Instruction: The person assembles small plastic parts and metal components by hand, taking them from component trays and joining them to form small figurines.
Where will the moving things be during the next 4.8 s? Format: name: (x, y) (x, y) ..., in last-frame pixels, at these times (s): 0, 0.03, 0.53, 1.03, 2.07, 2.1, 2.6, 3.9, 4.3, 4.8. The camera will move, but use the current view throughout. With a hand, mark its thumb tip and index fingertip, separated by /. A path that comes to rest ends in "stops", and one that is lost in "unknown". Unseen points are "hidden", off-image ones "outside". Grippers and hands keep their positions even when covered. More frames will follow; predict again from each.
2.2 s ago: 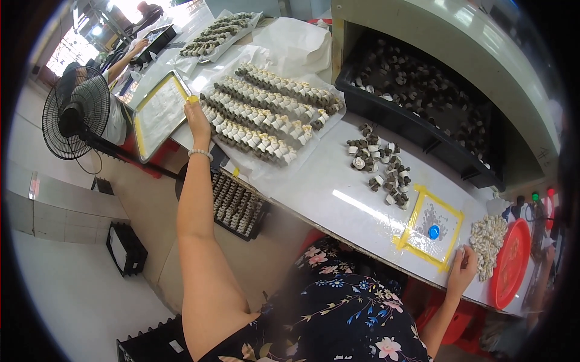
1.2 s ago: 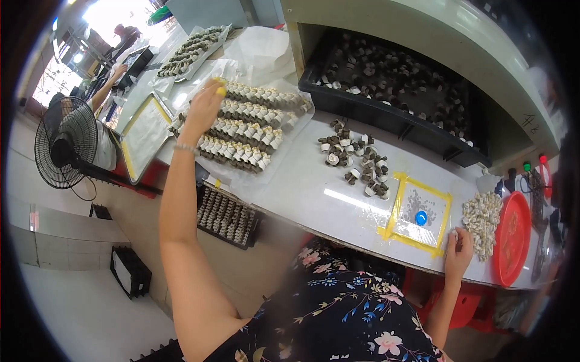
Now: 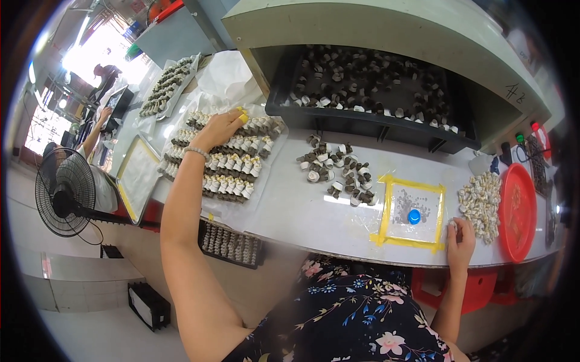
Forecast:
dark figurine legs with white hem: hidden hidden hidden hidden hidden hidden (329, 189) (396, 223) (399, 227) (336, 217)
white and gold figurine top: (452, 224) (453, 224) (447, 219) (449, 219) (442, 218) (443, 220) (439, 222) (418, 217) (410, 225) (338, 214)
left hand: (244, 117)/(244, 115) (244, 116)/(245, 115) (292, 183)/(290, 171) (250, 201)/(245, 194) (314, 211)/(310, 199) (318, 204)/(316, 191) (324, 196)/(324, 181) (385, 225)/(389, 215) (388, 228)/(390, 218) (322, 224)/(320, 212)
right hand: (452, 228)/(455, 222) (452, 228)/(455, 222) (448, 225)/(451, 215) (452, 225)/(454, 215) (446, 226)/(448, 216) (446, 228)/(448, 217) (437, 228)/(439, 216) (418, 224)/(415, 211) (409, 233)/(407, 218) (453, 221)/(455, 215)

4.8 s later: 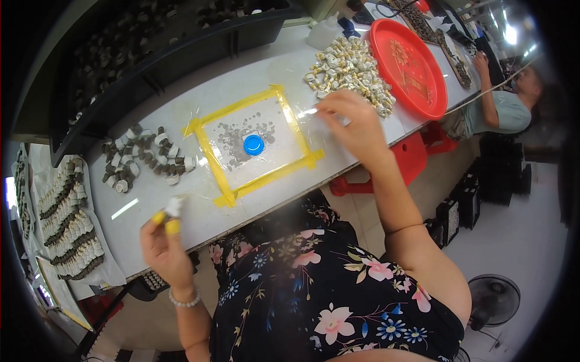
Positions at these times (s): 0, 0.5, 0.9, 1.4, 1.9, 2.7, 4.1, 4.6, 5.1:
dark figurine legs with white hem: (171, 213) (147, 222) (128, 229) stops
white and gold figurine top: (177, 202) (153, 210) (134, 216) stops
dark figurine legs with white hem: hidden hidden (180, 177) (230, 179) (235, 177) (239, 177) (156, 226) (142, 231) (142, 231)
white and gold figurine top: hidden (346, 106) (300, 134) (293, 141) (297, 139) (256, 143) (153, 213) (142, 216) (142, 216)
dark figurine legs with white hem: hidden hidden (192, 161) (192, 161) (192, 161) (192, 161) (192, 161) (196, 160) (218, 176)
white and gold figurine top: hidden hidden hidden hidden hidden hidden hidden (286, 145) (300, 143)
left hand: (171, 223)/(161, 213) (166, 207)/(148, 200) (184, 193)/(176, 183) (231, 193)/(220, 166) (236, 190)/(227, 168) (237, 189)/(226, 168) (161, 235)/(153, 229) (198, 177)/(196, 157) (213, 182)/(214, 160)
right hand: (323, 119)/(322, 110) (347, 111)/(345, 100) (309, 138)/(296, 122) (299, 149)/(288, 130) (301, 148)/(292, 131) (267, 149)/(258, 138) (335, 98)/(334, 87) (298, 139)/(288, 137) (303, 146)/(301, 132)

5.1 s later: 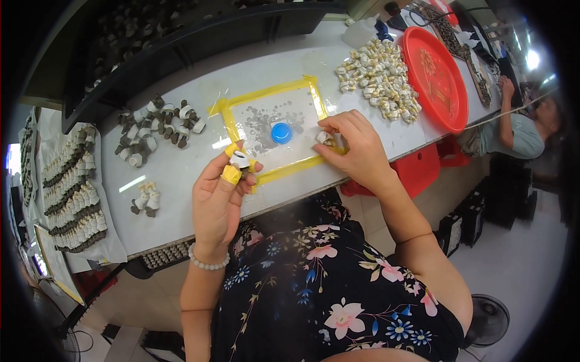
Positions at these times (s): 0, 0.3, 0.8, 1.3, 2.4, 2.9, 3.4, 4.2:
dark figurine legs with white hem: (240, 161) (250, 163) (241, 162) (250, 166) (253, 170) (176, 205) (171, 205) (162, 205)
white and gold figurine top: (324, 138) (322, 134) (286, 132) (286, 133) (264, 165) (174, 191) (169, 190) (161, 189)
dark figurine legs with white hem: hidden hidden hidden hidden hidden hidden (177, 136) (259, 166)
white and gold figurine top: hidden hidden hidden hidden hidden (347, 86) (320, 111) (289, 132)
left hand: (233, 167)/(236, 144) (239, 169)/(241, 149) (240, 173)/(241, 149) (239, 171)/(250, 160) (246, 173)/(254, 169) (184, 210)/(170, 200) (193, 153)/(185, 129) (247, 176)/(246, 154)
right hand: (327, 141)/(327, 127) (324, 139)/(321, 126) (297, 137)/(288, 129) (297, 139)/(286, 125) (274, 172)/(261, 155) (357, 91)/(352, 78) (335, 117)/(331, 103) (296, 139)/(288, 127)

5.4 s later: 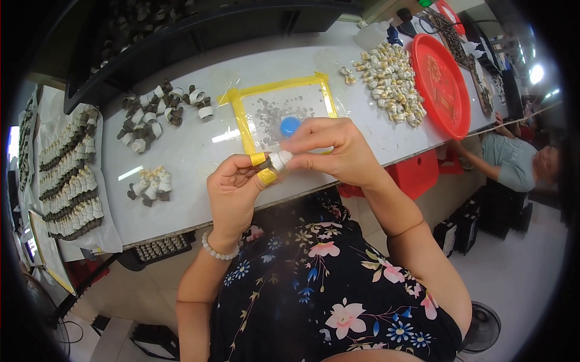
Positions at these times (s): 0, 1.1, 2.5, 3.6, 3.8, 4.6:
dark figurine legs with white hem: (275, 162) hidden (170, 184) stops
white and gold figurine top: (285, 157) hidden (168, 169) stops
dark figurine legs with white hem: (206, 111) (200, 108) (254, 157) (272, 160) (273, 163) hidden
white and gold figurine top: hidden (322, 114) (291, 126) (282, 152) (282, 156) (186, 167)
left hand: (268, 172)/(264, 157) (203, 131)/(210, 108) (249, 166)/(246, 143) (264, 169)/(261, 152) (267, 170)/(264, 155) (192, 152)/(180, 135)
right hand: (294, 167)/(285, 148) (330, 120)/(326, 104) (303, 132)/(294, 124) (293, 159)/(282, 142) (294, 163)/(284, 147) (363, 91)/(365, 82)

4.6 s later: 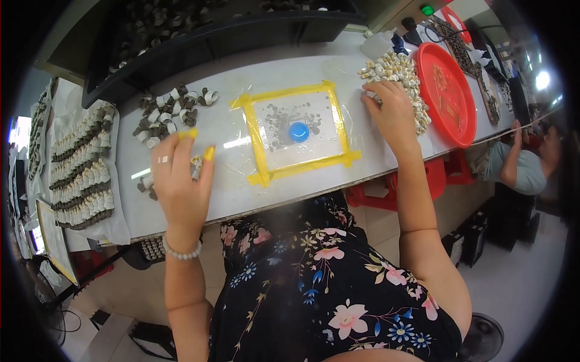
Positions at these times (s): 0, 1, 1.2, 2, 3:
dark figurine legs with white hem: (208, 97) (256, 156) (265, 160) (276, 159) (277, 162)
white and gold figurine top: (372, 94) (328, 136) (330, 142) (299, 132) (287, 156)
left hand: (203, 153)/(192, 137) (244, 159)/(251, 137) (251, 163)/(259, 145) (270, 169)/(265, 152) (270, 169)/(268, 155)
right hand: (368, 99)/(370, 90) (338, 142)/(331, 129) (338, 151)/(335, 138) (309, 139)/(302, 129) (297, 165)/(287, 149)

